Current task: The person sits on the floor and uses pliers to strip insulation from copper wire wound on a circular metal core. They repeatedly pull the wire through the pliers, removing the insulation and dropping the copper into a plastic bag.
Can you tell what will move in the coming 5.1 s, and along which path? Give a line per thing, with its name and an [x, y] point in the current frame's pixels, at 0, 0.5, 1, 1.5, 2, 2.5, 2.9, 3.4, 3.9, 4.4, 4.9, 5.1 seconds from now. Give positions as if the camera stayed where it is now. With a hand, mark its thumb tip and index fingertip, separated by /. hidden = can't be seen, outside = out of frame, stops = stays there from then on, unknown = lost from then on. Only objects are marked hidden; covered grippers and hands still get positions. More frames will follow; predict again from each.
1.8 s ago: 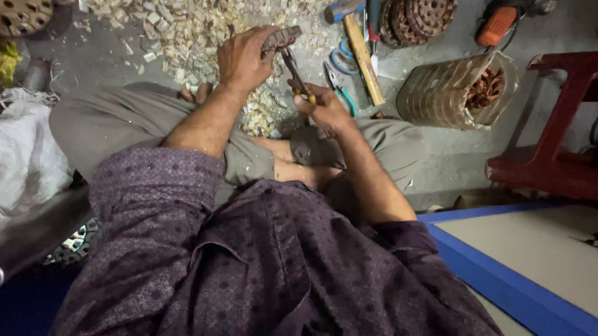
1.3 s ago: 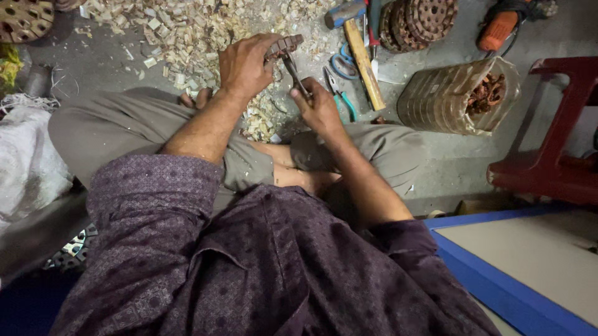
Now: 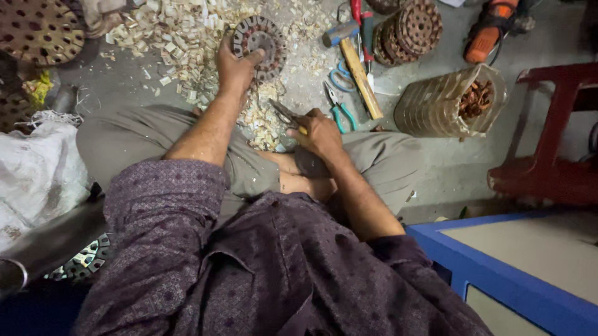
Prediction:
round metal stator core with copper windings: [259, 49] [269, 35] [269, 42] [278, 45] [293, 55] [307, 69] [298, 65] [301, 69] [303, 71] [308, 81] [303, 88] [301, 98]
teal-handled needle-nose pliers: [339, 108] [333, 109] [334, 106] [321, 107] [325, 108] [317, 130] [325, 136] [340, 120] [342, 124] [326, 136] [336, 131] [351, 140]
left hand: [264, 50]/[242, 29] [271, 38]/[264, 22] [277, 54]/[256, 37] [285, 46]/[268, 29] [299, 59]/[284, 35] [310, 75]/[303, 46] [302, 64]/[294, 44] [306, 70]/[288, 42] [307, 71]/[299, 51] [310, 78]/[305, 54] [286, 69]/[297, 79] [294, 79]/[303, 85]
right hand: [288, 131]/[297, 122] [327, 119]/[340, 114] [328, 108]/[327, 118] [317, 114]/[313, 122] [320, 109]/[316, 123] [334, 122]/[324, 154] [324, 141]/[316, 147] [334, 129]/[330, 137] [336, 132]/[334, 144] [335, 135]/[329, 158] [321, 137]/[337, 141] [330, 146]/[340, 140]

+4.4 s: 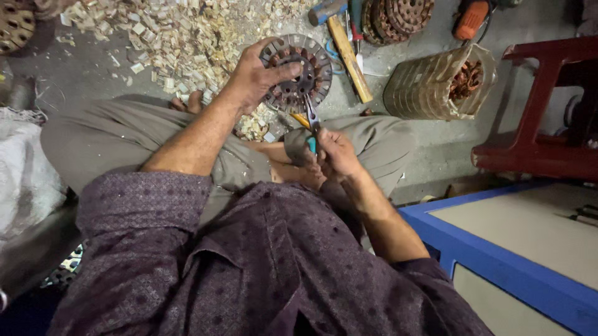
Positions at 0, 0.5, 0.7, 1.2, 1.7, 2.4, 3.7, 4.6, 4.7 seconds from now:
round metal stator core with copper windings: [294, 73] [289, 80] [288, 90] [314, 106] [346, 136] [327, 112] [306, 96] [309, 94] [311, 89]
teal-handled needle-nose pliers: [314, 133] [319, 123] [331, 130] [354, 159] [371, 179] [357, 154] [333, 152] [324, 135] [321, 132]
left hand: [296, 70]/[290, 42] [270, 61]/[283, 70] [279, 72]/[289, 76] [324, 114]/[306, 72] [352, 148]/[339, 103] [338, 123]/[328, 81] [309, 106]/[306, 69] [319, 98]/[313, 68] [313, 100]/[312, 73]
right hand: [324, 129]/[319, 153] [311, 131]/[327, 134] [319, 140]/[330, 133] [349, 169]/[341, 168] [365, 190]/[356, 183] [347, 162]/[357, 154] [338, 170]/[325, 172] [319, 141]/[329, 142] [318, 138]/[329, 134]

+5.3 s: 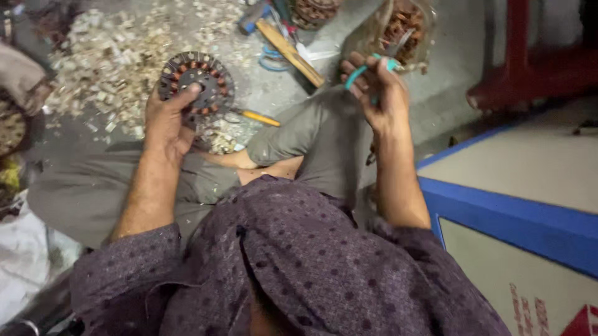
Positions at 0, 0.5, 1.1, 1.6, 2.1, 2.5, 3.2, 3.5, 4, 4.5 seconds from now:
round metal stator core with copper windings: [196, 87] [204, 89] [214, 94] [221, 108] [247, 116] [225, 99] [209, 99] [210, 94] [214, 93] [216, 92]
teal-handled needle-nose pliers: [377, 65] [283, 119] [272, 129] [264, 144] [273, 139] [261, 150] [335, 79] [278, 125] [275, 128] [270, 133]
left hand: [200, 90]/[190, 69] [202, 84]/[189, 67] [215, 91]/[194, 69] [233, 108]/[220, 87] [260, 124]/[250, 102] [237, 94]/[218, 89] [211, 90]/[200, 80] [210, 86]/[183, 73] [207, 84]/[193, 72] [222, 86]/[202, 73]
right hand: [388, 62]/[371, 61] [283, 131]/[280, 133] [265, 137]/[277, 148] [263, 147]/[266, 170] [269, 147]/[278, 120] [256, 157]/[274, 127] [338, 73]/[326, 80] [278, 138]/[284, 144] [272, 140]/[285, 144] [259, 138]/[273, 144]

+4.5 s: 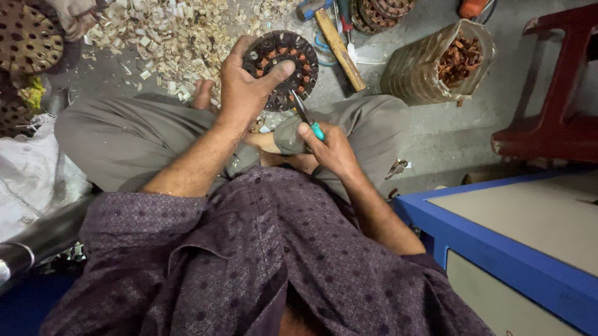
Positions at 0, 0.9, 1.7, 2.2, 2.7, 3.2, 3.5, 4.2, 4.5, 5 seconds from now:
round metal stator core with copper windings: [280, 70] [291, 87] [290, 82] [257, 69] [257, 65] [270, 74] [279, 79] [262, 65] [243, 71] [238, 71]
teal-handled needle-nose pliers: [311, 124] [301, 132] [300, 132] [428, 88] [318, 119] [309, 123] [302, 133] [288, 161] [410, 99] [343, 107]
small copper wire coil: hidden hidden hidden hidden hidden hidden [287, 97] [257, 151] [453, 60] hidden
left hand: [290, 66]/[272, 48] [303, 92]/[295, 72] [299, 87]/[289, 63] [258, 65]/[234, 46] [265, 64]/[245, 39] [281, 73]/[258, 48] [290, 78]/[274, 54] [273, 66]/[259, 45] [242, 61]/[224, 50] [241, 62]/[227, 49]
right hand: [301, 126]/[310, 136] [289, 140]/[299, 133] [291, 140]/[299, 150] [429, 85]/[413, 88] [314, 130]/[309, 131] [301, 128]/[313, 136] [300, 132]/[299, 151] [291, 171]/[291, 155] [414, 95]/[401, 108] [335, 112]/[327, 113]

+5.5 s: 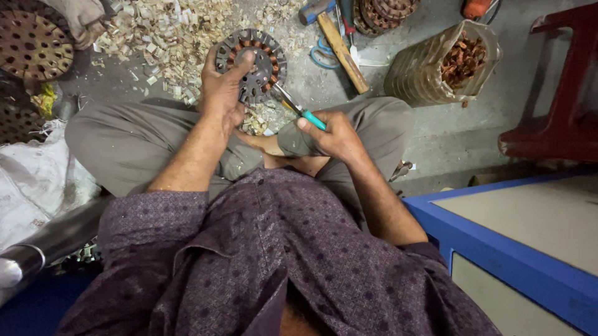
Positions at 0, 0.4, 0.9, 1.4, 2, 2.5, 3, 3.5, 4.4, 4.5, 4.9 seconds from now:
round metal stator core with copper windings: [250, 65] [253, 66] [261, 71] [264, 66] [261, 62] [266, 66] [290, 91] [257, 64] [270, 61] [272, 60] [277, 74]
teal-handled needle-nose pliers: [305, 114] [301, 114] [292, 133] [335, 129] [343, 114] [309, 117] [289, 184] [424, 79] [310, 115] [305, 119] [299, 141]
small copper wire coil: hidden hidden [274, 98] [340, 83] hidden hidden hidden hidden hidden hidden hidden
small copper wire coil: hidden hidden hidden hidden hidden [282, 88] [266, 170] hidden hidden hidden hidden
small copper wire coil: hidden hidden hidden hidden hidden hidden hidden hidden hidden [286, 87] [285, 104]
left hand: [251, 55]/[226, 38] [254, 56]/[233, 39] [259, 63]/[246, 41] [263, 55]/[250, 48] [267, 63]/[252, 46] [270, 59]/[251, 41] [287, 80]/[287, 59] [257, 65]/[252, 57] [274, 58]/[262, 43] [274, 59]/[264, 43] [268, 61]/[275, 52]
right hand: [300, 123]/[313, 134] [296, 124]/[308, 135] [306, 121]/[306, 150] [346, 142]/[338, 156] [337, 119]/[327, 122] [301, 123]/[310, 134] [298, 177]/[293, 180] [447, 78]/[426, 71] [302, 121]/[313, 130] [300, 121]/[310, 139] [315, 130]/[312, 158]

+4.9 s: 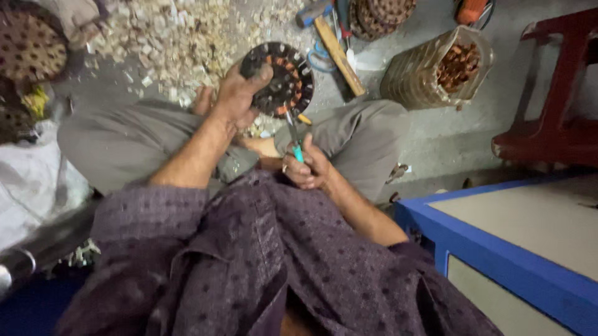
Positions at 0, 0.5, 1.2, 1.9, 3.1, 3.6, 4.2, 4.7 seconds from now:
round metal stator core with copper windings: [277, 79] [256, 73] [264, 62] [275, 78] [262, 66] [268, 66] [275, 82] [244, 56]
teal-handled needle-nose pliers: [296, 146] [353, 125] [314, 128] [293, 144] [409, 100] [312, 123] [298, 151] [374, 106]
small copper wire coil: [283, 109] [366, 85] hidden hidden hidden hidden hidden hidden
small copper wire coil: hidden hidden hidden [284, 110] [441, 78] hidden hidden hidden
small copper wire coil: hidden hidden hidden hidden hidden hidden [283, 116] [393, 60]
left hand: [269, 66]/[275, 58] [255, 64]/[250, 56] [268, 58]/[258, 48] [267, 70]/[271, 59] [262, 61]/[258, 56] [273, 62]/[261, 52] [263, 79]/[277, 64] [247, 52]/[240, 42]
right hand: [312, 135]/[308, 163] [362, 139]/[348, 153] [310, 138]/[306, 138] [310, 132]/[304, 164] [420, 96]/[400, 96] [307, 133]/[304, 138] [308, 137]/[306, 165] [379, 113]/[366, 125]

